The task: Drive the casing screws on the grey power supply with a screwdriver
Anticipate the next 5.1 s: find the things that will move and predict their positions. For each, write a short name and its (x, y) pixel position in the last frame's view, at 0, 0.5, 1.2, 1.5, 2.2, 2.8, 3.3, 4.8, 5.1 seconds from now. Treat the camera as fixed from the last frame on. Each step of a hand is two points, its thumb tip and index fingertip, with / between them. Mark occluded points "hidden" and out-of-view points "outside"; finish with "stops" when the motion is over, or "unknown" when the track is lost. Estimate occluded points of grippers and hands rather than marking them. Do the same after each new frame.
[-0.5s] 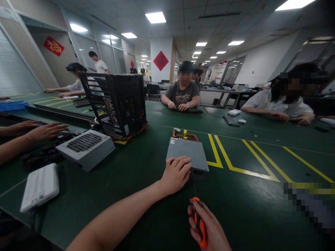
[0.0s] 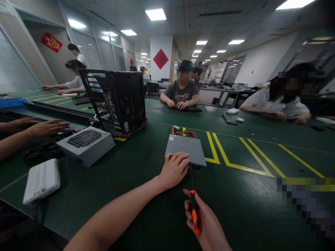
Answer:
right hand: (194, 191)/(187, 193) (195, 194)/(187, 195) (193, 195)/(189, 197) (193, 193)/(187, 197) (196, 193)/(186, 195) (195, 194)/(186, 197) (195, 194)/(187, 198) (191, 198)/(192, 199) (194, 195)/(185, 197)

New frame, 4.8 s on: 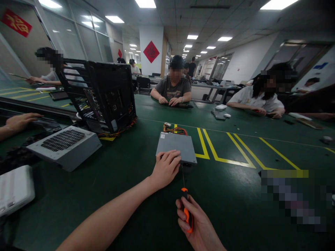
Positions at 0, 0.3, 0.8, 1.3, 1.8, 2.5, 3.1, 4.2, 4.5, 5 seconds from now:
right hand: (183, 196)/(183, 197) (185, 193)/(177, 195) (183, 197)/(181, 199) (183, 199)/(181, 200) (183, 198)/(180, 198) (182, 200)/(182, 200) (180, 202)/(180, 201) (183, 196)/(174, 195) (181, 200)/(180, 200) (182, 197)/(174, 196)

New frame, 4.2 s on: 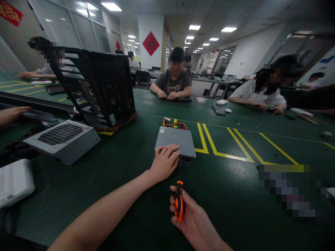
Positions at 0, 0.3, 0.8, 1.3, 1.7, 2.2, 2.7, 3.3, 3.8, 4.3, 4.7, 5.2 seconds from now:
right hand: (181, 189)/(173, 188) (179, 194)/(178, 193) (180, 190)/(173, 190) (180, 190)/(172, 188) (178, 196)/(177, 194) (179, 191)/(172, 187) (179, 191)/(172, 189) (180, 191)/(174, 189) (182, 192)/(177, 192) (181, 192)/(179, 194) (182, 190)/(177, 191) (184, 188)/(176, 188)

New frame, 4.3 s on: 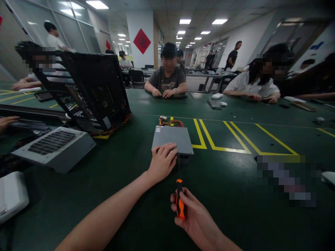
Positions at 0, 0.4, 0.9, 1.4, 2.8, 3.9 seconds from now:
right hand: (180, 191)/(178, 193) (181, 189)/(176, 190) (183, 187)/(175, 188) (182, 189)/(172, 189) (181, 190)/(174, 191) (179, 193)/(171, 190)

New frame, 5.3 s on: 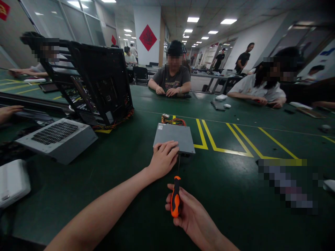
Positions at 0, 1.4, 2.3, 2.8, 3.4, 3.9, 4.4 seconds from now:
right hand: (178, 190)/(172, 187) (176, 195)/(173, 192) (176, 218)/(166, 200) (181, 222)/(168, 207) (181, 222)/(170, 204) (181, 221)/(170, 202) (183, 220)/(173, 202)

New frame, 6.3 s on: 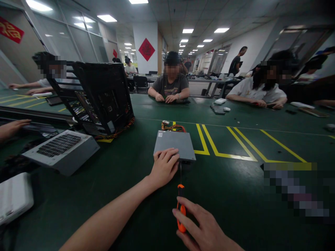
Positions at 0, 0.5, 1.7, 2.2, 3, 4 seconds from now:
orange and black screwdriver: (181, 196) (182, 195) (183, 195) (185, 197) (189, 196) (185, 212)
right hand: (184, 230)/(176, 212) (184, 228)/(177, 212) (182, 234)/(182, 214) (184, 228)/(184, 215) (183, 197)/(185, 196) (182, 224)/(185, 205)

